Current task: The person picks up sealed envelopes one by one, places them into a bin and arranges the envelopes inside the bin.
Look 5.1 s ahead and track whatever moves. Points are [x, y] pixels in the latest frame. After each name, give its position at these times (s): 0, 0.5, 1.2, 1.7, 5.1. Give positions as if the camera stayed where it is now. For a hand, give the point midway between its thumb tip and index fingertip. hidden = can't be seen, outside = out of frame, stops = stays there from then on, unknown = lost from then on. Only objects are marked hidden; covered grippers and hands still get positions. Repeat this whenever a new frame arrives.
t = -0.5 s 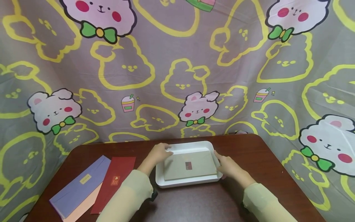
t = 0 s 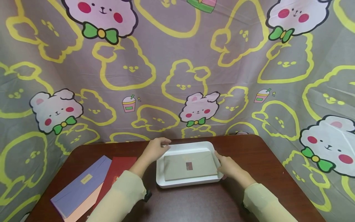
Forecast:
red envelope: [114, 177] [114, 177] [114, 177] [114, 177] [113, 169]
left hand: [170, 145] [157, 144] [125, 152] [111, 166] [93, 179]

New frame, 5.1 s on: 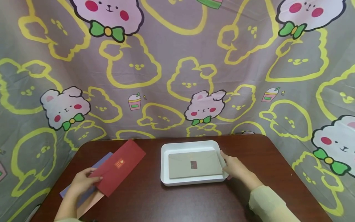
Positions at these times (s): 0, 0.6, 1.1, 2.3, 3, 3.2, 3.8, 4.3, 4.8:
red envelope: [118, 166] [118, 166] [119, 164] [138, 160] [158, 159] [165, 159] [181, 163] [192, 163] [194, 162]
left hand: [99, 175] [96, 172] [94, 168] [112, 161] [133, 156] [140, 155] [158, 154] [170, 154] [173, 152]

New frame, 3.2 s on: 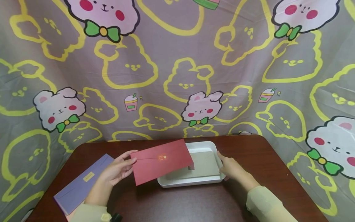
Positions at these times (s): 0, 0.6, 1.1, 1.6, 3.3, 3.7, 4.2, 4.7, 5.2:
red envelope: [162, 161] [178, 164] [189, 164] [191, 163] stops
left hand: [136, 156] [155, 155] [167, 156] [171, 154] [167, 158] [168, 156] [167, 152] [157, 147] [123, 143]

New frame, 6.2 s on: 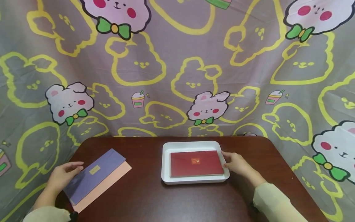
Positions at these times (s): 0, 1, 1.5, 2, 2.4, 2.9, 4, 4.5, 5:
lavender envelope: [94, 175] [95, 174] [95, 174] [97, 174] [103, 171] [106, 169] [112, 162] [118, 156] [135, 149]
left hand: [82, 166] [72, 186] [72, 188] [75, 188] [83, 184] [86, 178] [85, 163] [89, 158] [107, 148]

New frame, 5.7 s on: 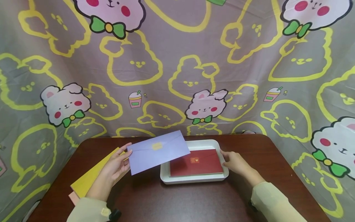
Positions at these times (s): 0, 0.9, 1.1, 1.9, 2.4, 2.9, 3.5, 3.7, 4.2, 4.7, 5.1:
lavender envelope: [158, 151] [183, 154] [188, 155] [195, 158] [196, 160] stops
left hand: [131, 148] [159, 147] [165, 146] [174, 149] [175, 155] [175, 159] [176, 160] [176, 160] [176, 160] [174, 152] [166, 145]

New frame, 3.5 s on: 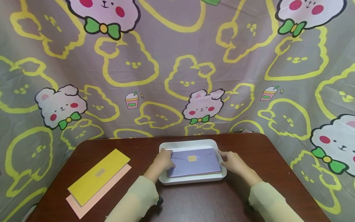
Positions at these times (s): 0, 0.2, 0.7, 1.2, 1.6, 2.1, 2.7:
left hand: [174, 160] [174, 161] [174, 161] [172, 152] [164, 146] [140, 150] [113, 160]

